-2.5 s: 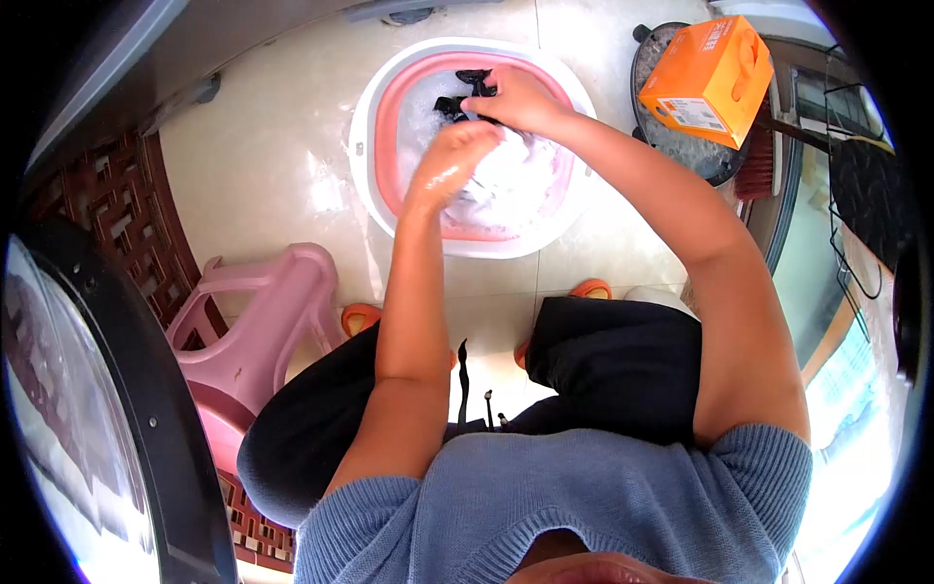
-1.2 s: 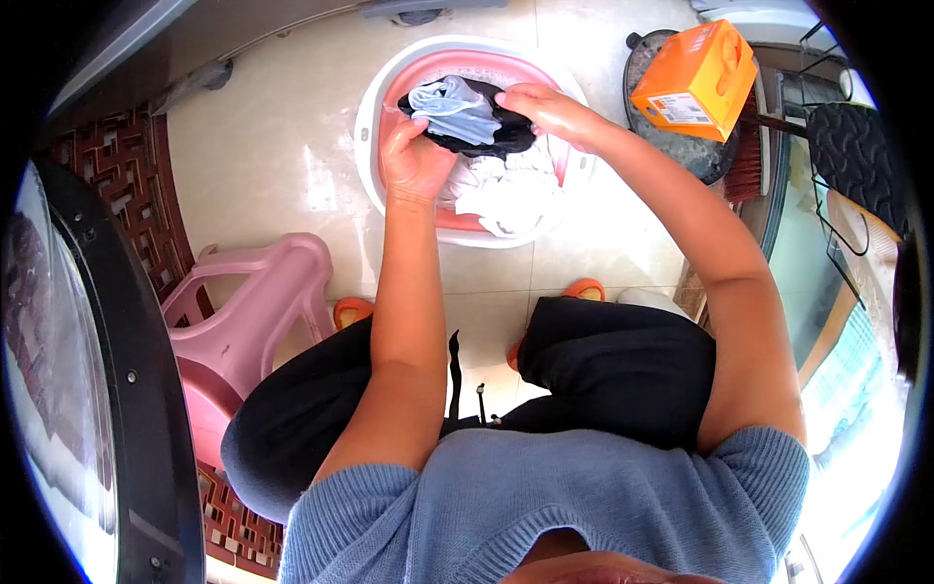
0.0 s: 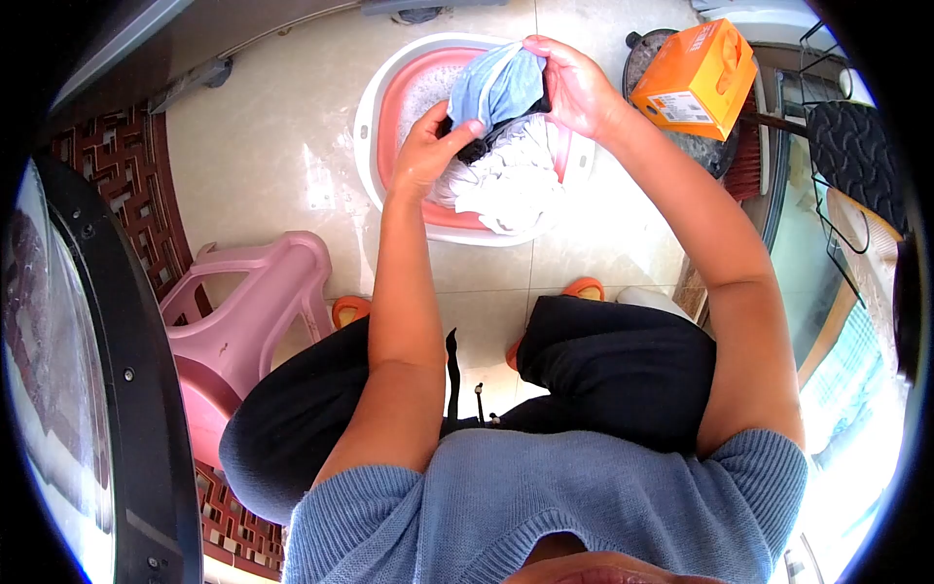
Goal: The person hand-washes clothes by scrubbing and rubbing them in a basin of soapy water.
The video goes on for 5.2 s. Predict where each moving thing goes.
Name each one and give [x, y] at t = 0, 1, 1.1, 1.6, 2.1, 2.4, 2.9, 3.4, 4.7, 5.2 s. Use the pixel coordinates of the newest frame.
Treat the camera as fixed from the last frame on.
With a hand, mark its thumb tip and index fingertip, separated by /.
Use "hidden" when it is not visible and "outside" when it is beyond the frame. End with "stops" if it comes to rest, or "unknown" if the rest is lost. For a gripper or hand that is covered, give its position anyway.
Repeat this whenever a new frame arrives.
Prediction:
black and light-blue garment: [493, 96] [489, 162] [477, 134] [439, 118] [476, 118] [486, 113] [478, 118] [452, 128] [459, 118] [469, 134]
left hand: [477, 123]/[470, 104] [448, 112]/[465, 99] [437, 106]/[457, 97] [431, 103]/[441, 99] [438, 97]/[442, 85] [442, 96]/[449, 88] [445, 101]/[446, 94] [439, 98]/[437, 89] [443, 99]/[430, 88] [441, 125]/[447, 112]
right hand: [528, 44]/[523, 52] [455, 123]/[458, 111] [471, 97]/[473, 87] [453, 137]/[459, 130] [509, 72]/[502, 78] [502, 67]/[494, 73] [498, 78]/[489, 80] [465, 121]/[456, 103] [468, 125]/[455, 106] [480, 117]/[485, 101]

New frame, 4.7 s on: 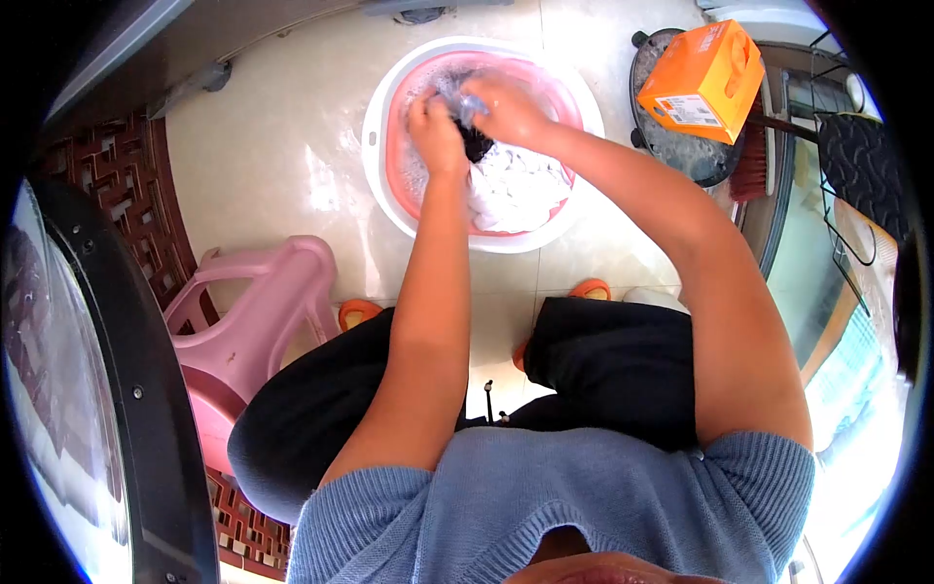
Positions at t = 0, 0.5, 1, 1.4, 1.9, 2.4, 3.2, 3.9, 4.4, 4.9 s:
black and light-blue garment: [467, 120] [478, 136] [471, 122] [472, 126] [470, 127] [479, 119] [481, 125] [480, 140] [445, 136] [474, 121]
left hand: [451, 101]/[437, 89] [449, 128]/[455, 114] [442, 114]/[460, 105] [444, 122]/[442, 113] [444, 120]/[471, 108] [453, 121]/[448, 115] [462, 129]/[450, 119] [455, 119]/[449, 117] [458, 125]/[474, 116] [462, 116]/[449, 108]
right hand: [476, 127]/[463, 108] [489, 119]/[493, 102] [467, 185]/[454, 171] [490, 116]/[496, 101] [467, 190]/[450, 173] [496, 124]/[491, 104] [493, 116]/[497, 105] [494, 116]/[502, 106] [471, 163]/[462, 151] [494, 124]/[484, 110]

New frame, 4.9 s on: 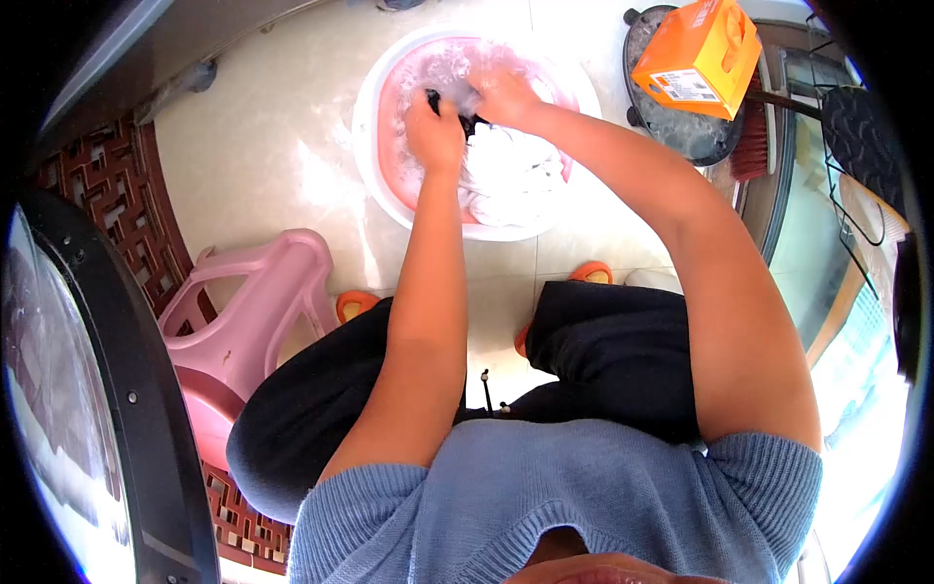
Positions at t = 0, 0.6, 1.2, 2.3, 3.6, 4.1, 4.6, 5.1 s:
black and light-blue garment: [460, 105] [467, 129] [467, 111] [467, 123] [428, 101] [467, 131] [445, 80] [464, 115]
left hand: [446, 101]/[433, 93] [420, 99]/[435, 94] [439, 110]/[453, 99] [435, 105]/[441, 98] [412, 91]/[423, 82] [438, 117]/[436, 104] [425, 65]/[425, 54] [430, 96]/[427, 93]
right hand: [481, 107]/[470, 94] [460, 91]/[466, 86] [452, 174]/[445, 159] [468, 97]/[469, 83] [462, 142]/[449, 131] [473, 110]/[476, 98] [458, 133]/[444, 124] [484, 91]/[486, 77]

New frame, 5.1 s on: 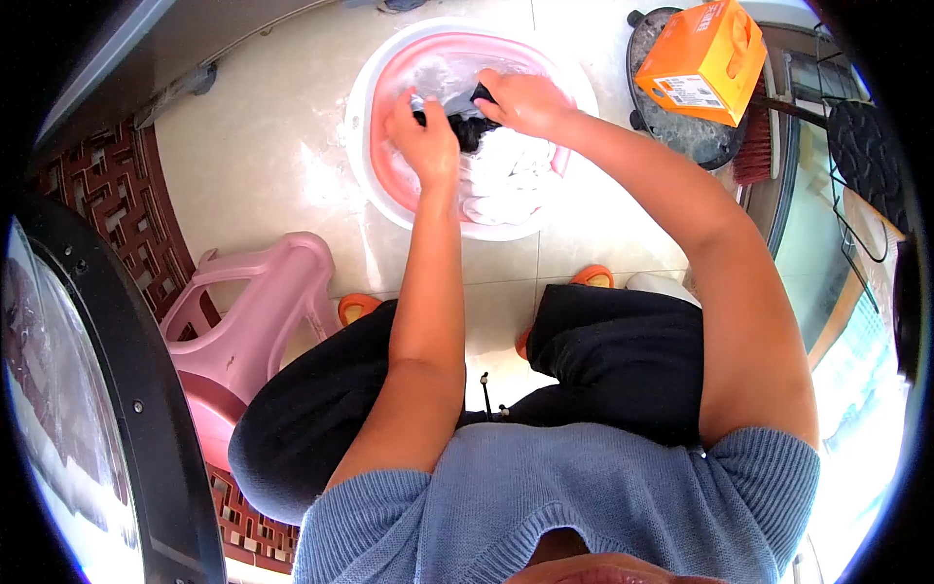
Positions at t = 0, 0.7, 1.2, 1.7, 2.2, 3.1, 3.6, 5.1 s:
black and light-blue garment: [464, 120] [466, 119] [475, 95] [475, 118] [446, 88] [458, 104] [469, 116] hidden
white garment: [508, 178] [508, 178] [508, 178] [508, 178] [508, 178] [508, 178] [508, 178] [490, 160]
left hand: [430, 101]/[427, 98] [417, 85]/[447, 77] [445, 99]/[439, 82] [393, 87]/[399, 86] [427, 83]/[428, 69] [441, 100]/[440, 82] [448, 111]/[434, 95] [467, 118]/[457, 104]
right hand: [485, 96]/[487, 81] [484, 95]/[467, 68] [493, 61]/[480, 62] [478, 79]/[468, 62] [454, 141]/[437, 128] [455, 161]/[439, 145] [487, 113]/[470, 94] [475, 116]/[474, 101]

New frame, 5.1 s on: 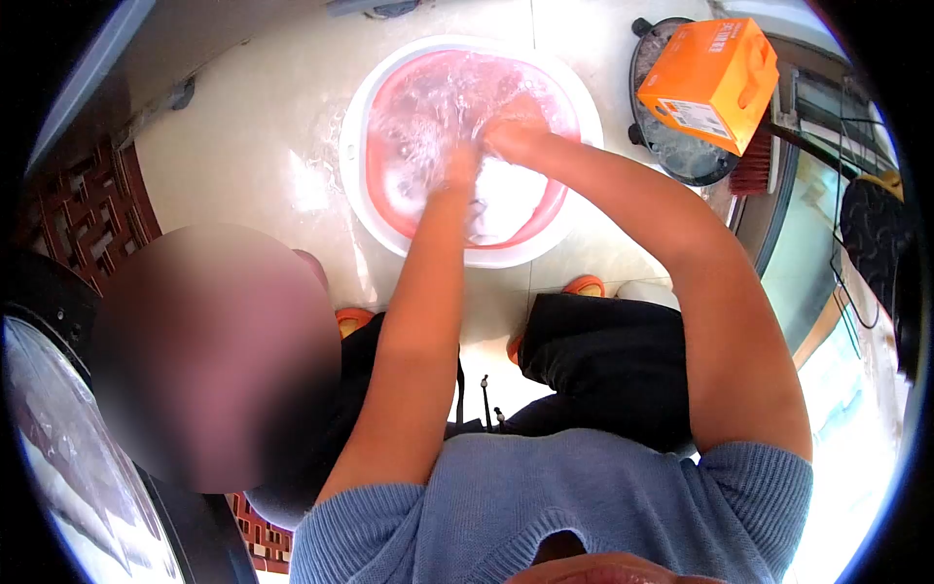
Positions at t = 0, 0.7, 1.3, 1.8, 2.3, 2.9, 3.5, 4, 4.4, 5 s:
black and light-blue garment: hidden [447, 124] [447, 124] [446, 144] [489, 213] [476, 261] stops
white garment: [504, 190] [564, 285] [591, 395] [569, 341] [587, 295] [525, 290] [514, 206] [526, 231] [520, 200] [515, 203]
left hand: [470, 128]/[459, 112] [470, 155]/[456, 94] [453, 112]/[475, 92] [439, 95]/[430, 83] [512, 182]/[512, 169] [464, 113]/[465, 99] [455, 130]/[439, 106] [445, 123]/[447, 107] [450, 127]/[433, 109] [442, 123]/[439, 110]
right hand: [481, 131]/[479, 113] [507, 137]/[492, 134] [514, 207]/[488, 144] [565, 162]/[532, 111] [589, 123]/[544, 102] [518, 196]/[505, 159] [489, 128]/[463, 103] [471, 149]/[467, 126] [481, 131]/[477, 107] [487, 130]/[484, 104]

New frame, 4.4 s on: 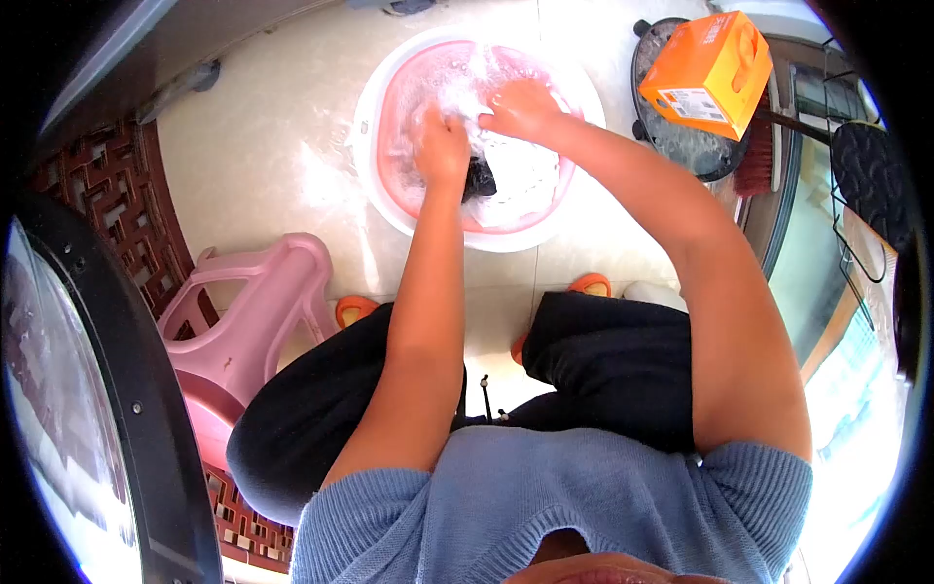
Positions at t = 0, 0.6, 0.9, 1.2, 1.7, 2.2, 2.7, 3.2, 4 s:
white garment: [511, 164] [506, 159] [511, 169] [486, 142] [512, 155] [493, 179] [507, 159] [502, 159] [474, 159]
left hand: [453, 118]/[438, 102] [444, 110]/[442, 100] [446, 109]/[436, 104] [445, 107]/[459, 89] [455, 120]/[440, 102] [449, 114]/[450, 97] [457, 110]/[440, 93] [454, 113]/[455, 101] [447, 105]/[454, 88]
right hand: [483, 121]/[480, 100] [488, 120]/[485, 95] [480, 117]/[476, 100] [457, 200]/[438, 180] [495, 124]/[488, 99] [455, 155]/[445, 133] [488, 120]/[485, 101] [465, 123]/[461, 103] [460, 172]/[447, 150]

